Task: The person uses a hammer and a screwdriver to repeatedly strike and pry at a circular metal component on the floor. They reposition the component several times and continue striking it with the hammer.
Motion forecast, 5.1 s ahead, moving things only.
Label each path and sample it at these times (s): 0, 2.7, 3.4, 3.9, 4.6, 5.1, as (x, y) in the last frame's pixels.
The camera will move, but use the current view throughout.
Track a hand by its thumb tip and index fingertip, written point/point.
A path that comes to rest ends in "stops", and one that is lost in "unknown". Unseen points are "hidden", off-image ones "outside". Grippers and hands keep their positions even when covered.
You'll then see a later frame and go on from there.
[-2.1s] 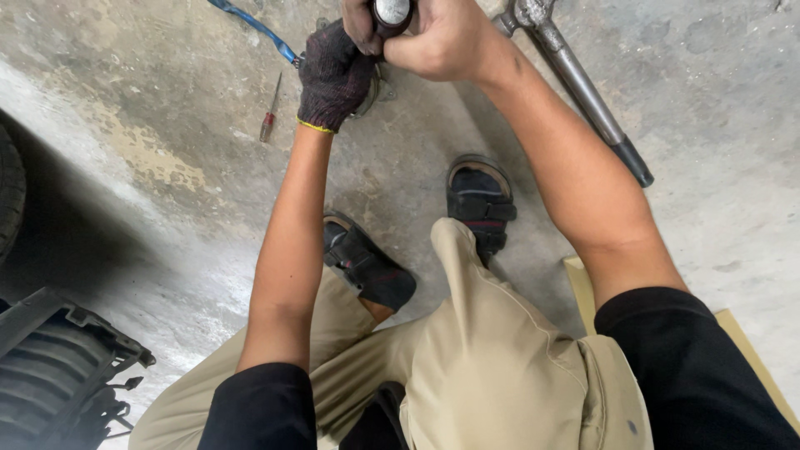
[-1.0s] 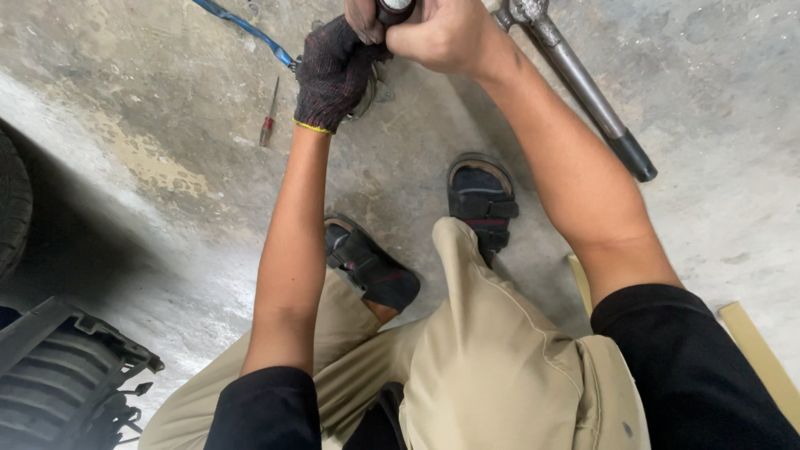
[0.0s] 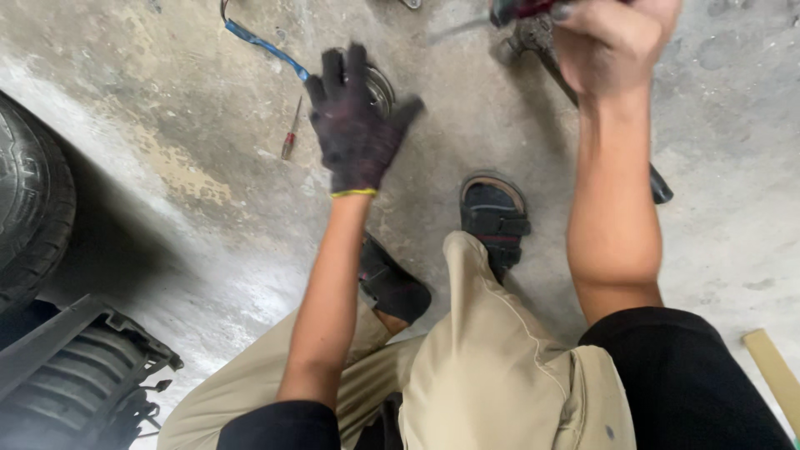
steel ball-peen hammer: (565, 81) (565, 81) (565, 81) (565, 81) (579, 89) (639, 141)
left hand: (405, 102)/(360, 45) (416, 72)/(422, 61) (410, 82)/(414, 71) (406, 76)/(411, 74) (405, 70)/(414, 67) (415, 71)/(415, 65)

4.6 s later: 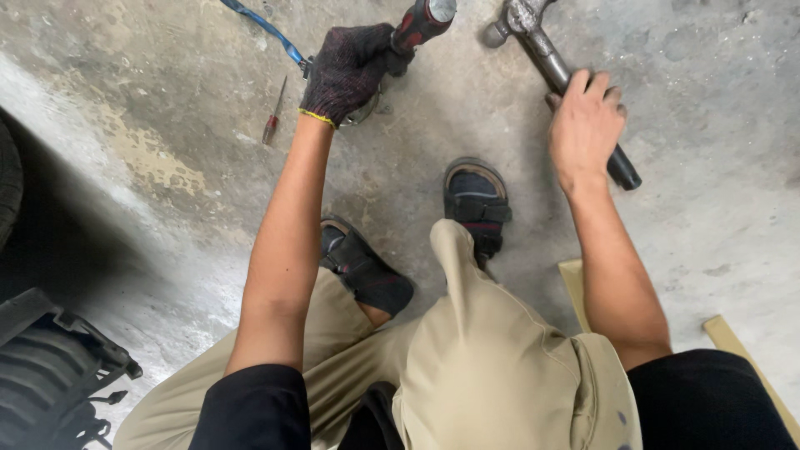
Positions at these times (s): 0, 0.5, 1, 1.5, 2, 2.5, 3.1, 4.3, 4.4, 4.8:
steel ball-peen hammer: (559, 77) (644, 77) (570, 91) (578, 114) (542, 118) (572, 115) (520, 114) (502, 114) (551, 109) (592, 80)
large red and black screwdriver: (402, 41) (409, 41) (403, 47) (391, 55) (383, 68) (353, 34) (376, 49) (380, 54) (364, 37) (419, 62)
left hand: (392, 52)/(402, 50) (402, 54)/(402, 49) (398, 64)/(398, 56) (394, 68)/(396, 56) (385, 71)/(387, 58) (374, 53)/(389, 48) (390, 68)/(388, 54) (383, 66)/(384, 60) (373, 54)/(381, 53) (435, 107)/(446, 95)
right hand: (554, 98)/(583, 80) (596, 137)/(608, 140) (562, 138)/(580, 142) (547, 149)/(563, 141) (537, 167)/(550, 157) (553, 152)/(573, 153) (514, 158)/(531, 150) (523, 171)/(531, 152) (547, 145)/(562, 130) (586, 99)/(609, 87)

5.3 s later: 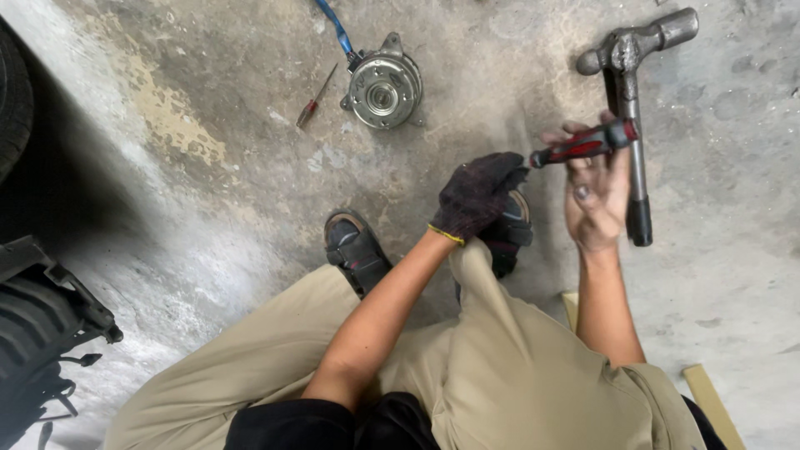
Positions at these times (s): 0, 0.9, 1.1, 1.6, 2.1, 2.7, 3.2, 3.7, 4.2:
large red and black screwdriver: (550, 155) (663, 134) (663, 134) (659, 129) (659, 122) (666, 121) (667, 124) (670, 113) (745, 144)
round metal motor with blue cable: (384, 91) (385, 101) (389, 98) (360, 88) (353, 116) (391, 119) (391, 127) stops
left hand: (523, 180)/(526, 162) (422, 118)/(342, 78) (428, 104)/(346, 71) (383, 97)/(329, 64) (302, 120)/(335, 88) (416, 134)/(388, 73) (359, 133)/(349, 118) (378, 130)/(369, 118) (538, 121)/(541, 84)
right hand: (590, 184)/(613, 126) (626, 114)/(643, 86) (624, 113)/(640, 85) (618, 108)/(639, 76) (619, 107)/(639, 73) (622, 103)/(644, 69) (629, 99)/(651, 68) (633, 80)/(662, 47) (692, 122)/(725, 77)

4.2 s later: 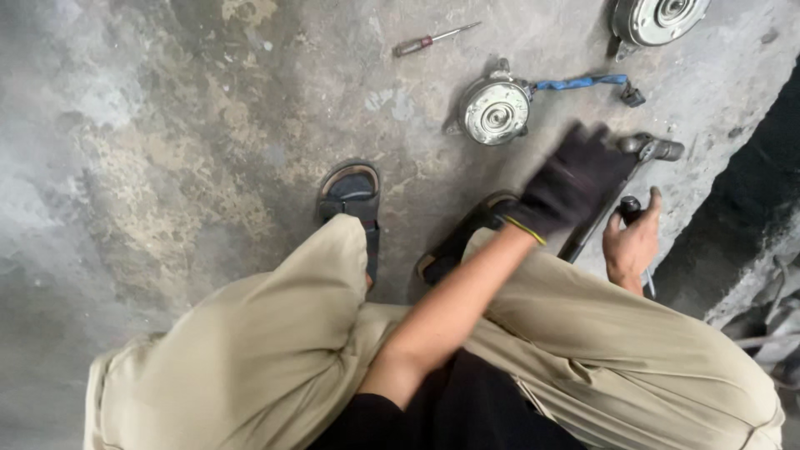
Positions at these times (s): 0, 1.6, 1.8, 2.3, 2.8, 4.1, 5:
large red and black screwdriver: (638, 238) (648, 172) (656, 162) (613, 145) hidden (555, 57) (572, 71)
round metal motor with blue cable: (495, 111) (478, 115) (493, 113) stops
left hand: (589, 170)/(605, 146) (493, 130)/(462, 78) (490, 105)/(492, 71) (578, 150)/(594, 127) (559, 93)/(566, 80) (566, 41)/(549, 59) (572, 87)/(565, 79)
right hand: (616, 212)/(646, 194) (678, 173)/(686, 161) (682, 167)/(711, 165) (649, 159)/(664, 145) (608, 146)/(612, 137) (590, 218)/(611, 210) (561, 212)/(576, 204)

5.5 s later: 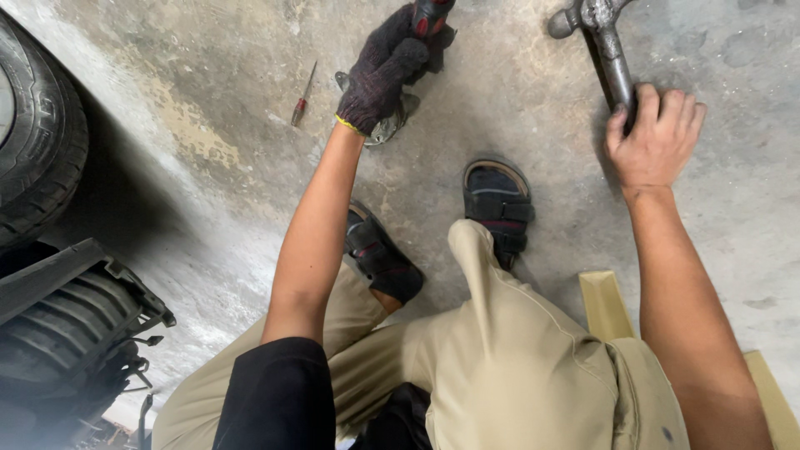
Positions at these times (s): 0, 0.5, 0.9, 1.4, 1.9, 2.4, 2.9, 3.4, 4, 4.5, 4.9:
steel ball-peen hammer: (618, 80) (618, 80) (618, 80) (618, 80) (618, 80) (618, 80) (618, 80) (620, 75) (555, 169) (502, 167) (483, 168)
large red and black screwdriver: (422, 27) (416, 28) (419, 28) (421, 30) (415, 36) (418, 32) (410, 53) (421, 59) (437, 63) (433, 66) (424, 65)
left hand: (420, 53)/(432, 16) (414, 53)/(425, 18) (417, 55)/(427, 15) (418, 57)/(430, 18) (415, 60)/(427, 22) (416, 61)/(429, 20) (410, 72)/(424, 53) (416, 76)/(427, 49) (431, 80)/(443, 55) (423, 84)/(433, 57) (416, 85)/(430, 55)
right hand: (629, 115)/(642, 96) (630, 114)/(643, 95) (632, 115)/(644, 97) (631, 115)/(645, 95) (632, 114)/(643, 96) (631, 113)/(642, 95) (625, 111)/(644, 92) (627, 105)/(654, 86) (610, 196)/(624, 193) (560, 185)/(580, 182) (539, 191)/(562, 186)

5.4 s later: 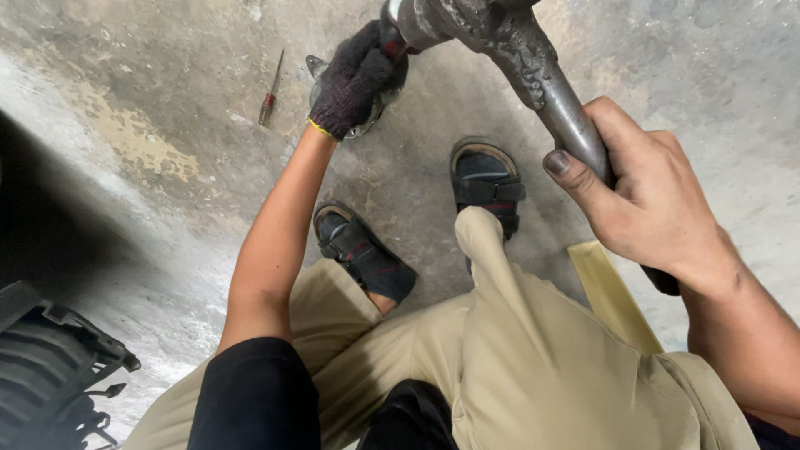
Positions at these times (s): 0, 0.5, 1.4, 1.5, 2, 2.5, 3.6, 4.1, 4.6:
steel ball-peen hammer: (562, 112) (571, 114) (609, 133) (582, 126) (586, 132) (572, 138) (610, 103) (582, 91) (573, 97)
large red and black screwdriver: (391, 48) (396, 46) (411, 53) (412, 51) (413, 64) (421, 63) (408, 61) (282, 63) (448, 131)
left hand: (388, 62)/(394, 33) (392, 64)/(398, 32) (403, 69)/(416, 49) (402, 70)/(415, 47) (404, 75)/(419, 50) (406, 79)/(424, 58) (391, 76)/(409, 60) (312, 67)/(286, 73) (445, 140)/(425, 133)
right hand: (550, 162)/(570, 152) (555, 164)/(576, 158) (585, 169)/(593, 176) (574, 172)/(587, 175) (578, 175)/(591, 183) (566, 175)/(579, 181) (586, 137)/(597, 146) (585, 115)/(600, 103) (481, 109)/(482, 90)

